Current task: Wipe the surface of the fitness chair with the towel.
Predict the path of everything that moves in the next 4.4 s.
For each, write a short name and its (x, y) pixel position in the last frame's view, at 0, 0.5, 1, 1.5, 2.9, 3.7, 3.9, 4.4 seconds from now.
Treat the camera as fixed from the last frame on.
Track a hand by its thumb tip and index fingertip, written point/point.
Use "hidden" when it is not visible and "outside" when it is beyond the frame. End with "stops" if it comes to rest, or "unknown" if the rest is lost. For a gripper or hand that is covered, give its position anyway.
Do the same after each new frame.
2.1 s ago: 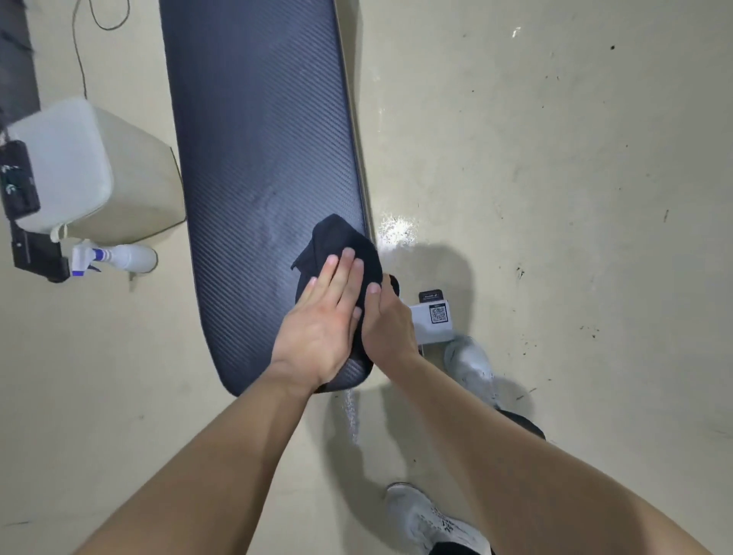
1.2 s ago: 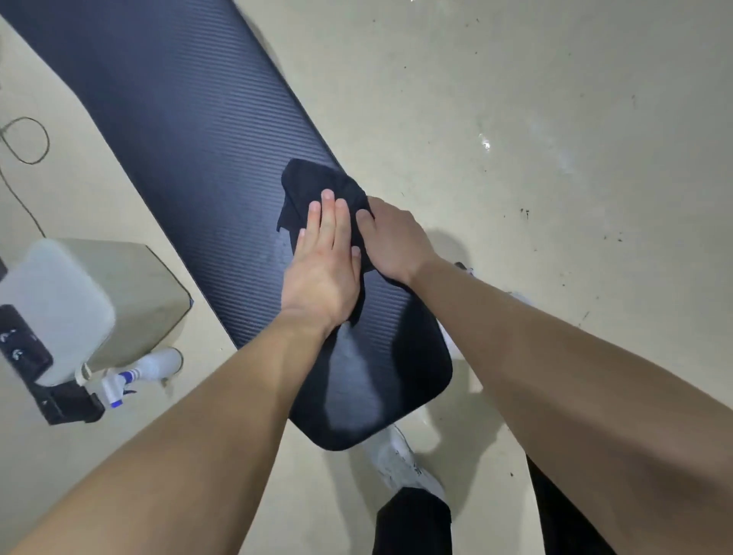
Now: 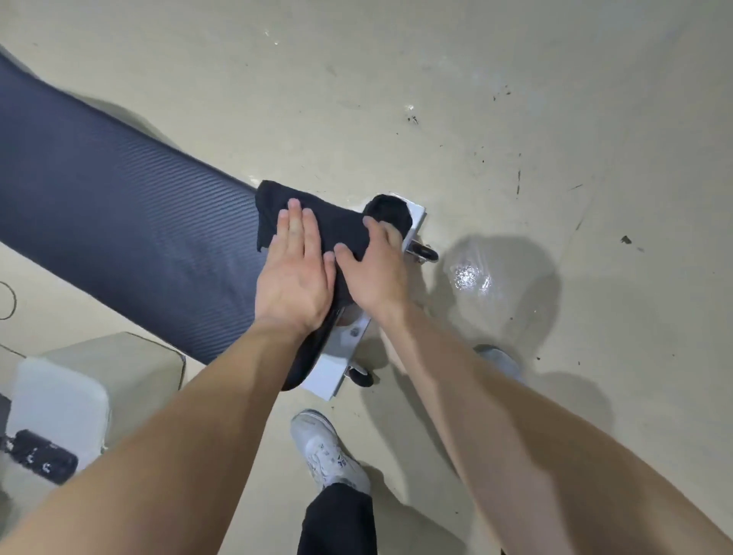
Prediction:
black towel: (326, 235) (266, 222) (310, 299) (322, 271) (310, 298) (159, 316) (156, 316) (229, 340)
left hand: (323, 252)/(299, 215) (282, 236)/(249, 199) (303, 339)/(307, 291) (320, 306)/(328, 260) (332, 367)/(290, 343) (186, 358)/(199, 357) (186, 361)/(197, 366) (266, 388)/(269, 393)
right hand: (341, 245)/(361, 219) (293, 215)/(300, 220) (322, 338)/(344, 301) (342, 301)/(358, 282) (357, 336)/(323, 304) (181, 362)/(158, 333) (183, 358)/(155, 330) (278, 381)/(235, 358)

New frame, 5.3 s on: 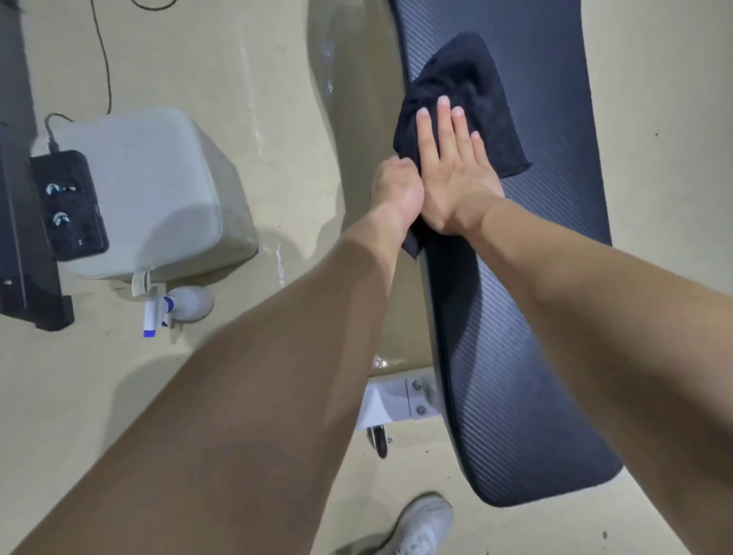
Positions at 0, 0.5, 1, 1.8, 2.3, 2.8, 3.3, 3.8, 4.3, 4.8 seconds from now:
black towel: (458, 132) (471, 288) (452, 216) (425, 28) (445, 167) outside outside outside outside outside
left hand: (402, 169)/(417, 176) (420, 312)/(429, 310) (425, 225)/(453, 232) (401, 39)/(424, 59) (415, 179)/(435, 196) (389, 29)/(413, 58) outside outside outside outside/(384, 1)
right hand: (416, 173)/(429, 111) (435, 352)/(446, 301) (428, 216)/(452, 162) (401, 29)/outside (416, 167)/(439, 106) outside outside outside outside outside

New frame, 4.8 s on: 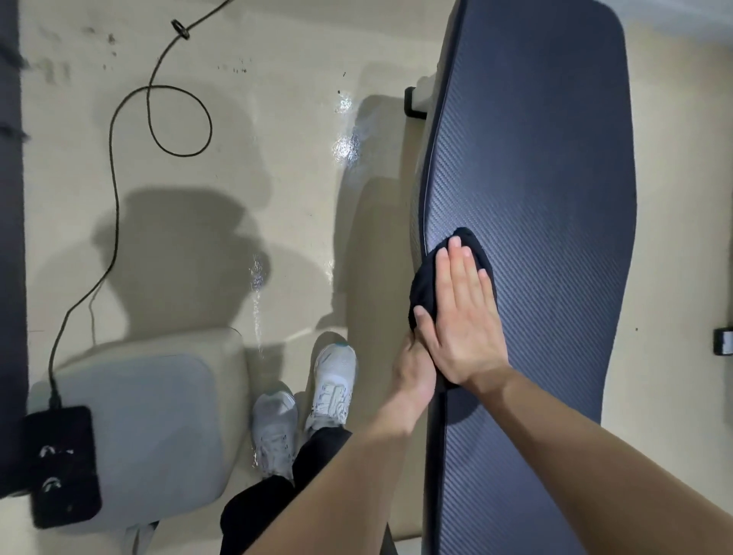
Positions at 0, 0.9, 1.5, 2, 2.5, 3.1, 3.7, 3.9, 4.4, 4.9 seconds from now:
black towel: (450, 300) (468, 64) (502, 4) (545, 5) outside (611, 64) (605, 34) outside outside (460, 198)
left hand: (424, 317)/(429, 318) (441, 71)/(460, 88) outside/(492, 7) outside outside (633, 29)/(617, 33) (627, 2)/(602, 11) outside outside (438, 203)/(427, 217)
right hand: (424, 304)/(448, 251) (445, 53)/outside outside/(520, 12) outside/(556, 17) outside (632, 46)/(615, 77) (628, 25)/(610, 57) outside/(572, 25) outside (448, 221)/(464, 179)

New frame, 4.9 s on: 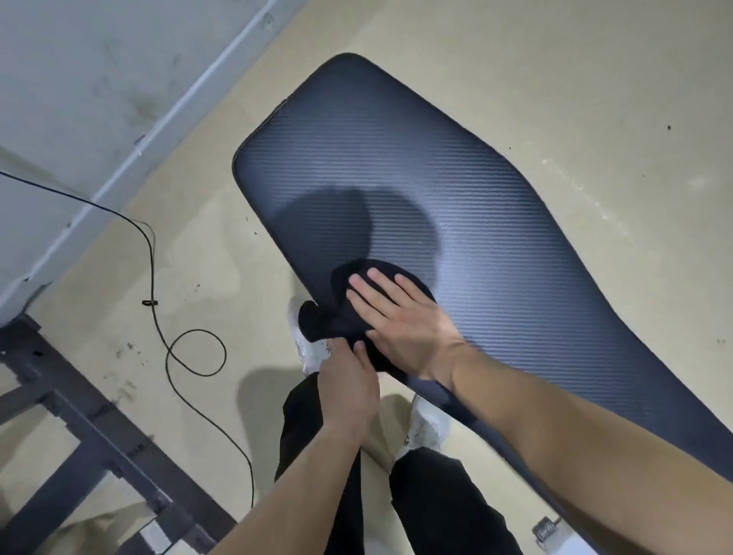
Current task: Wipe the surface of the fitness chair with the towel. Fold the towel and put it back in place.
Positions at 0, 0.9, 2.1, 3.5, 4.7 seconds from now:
black towel: (366, 311) (671, 432) outside outside outside
left hand: (354, 339)/(356, 352) (671, 361)/(688, 366) outside outside (713, 531)/(721, 513)
right hand: (374, 332)/(358, 290) (670, 465)/(703, 499) outside outside outside

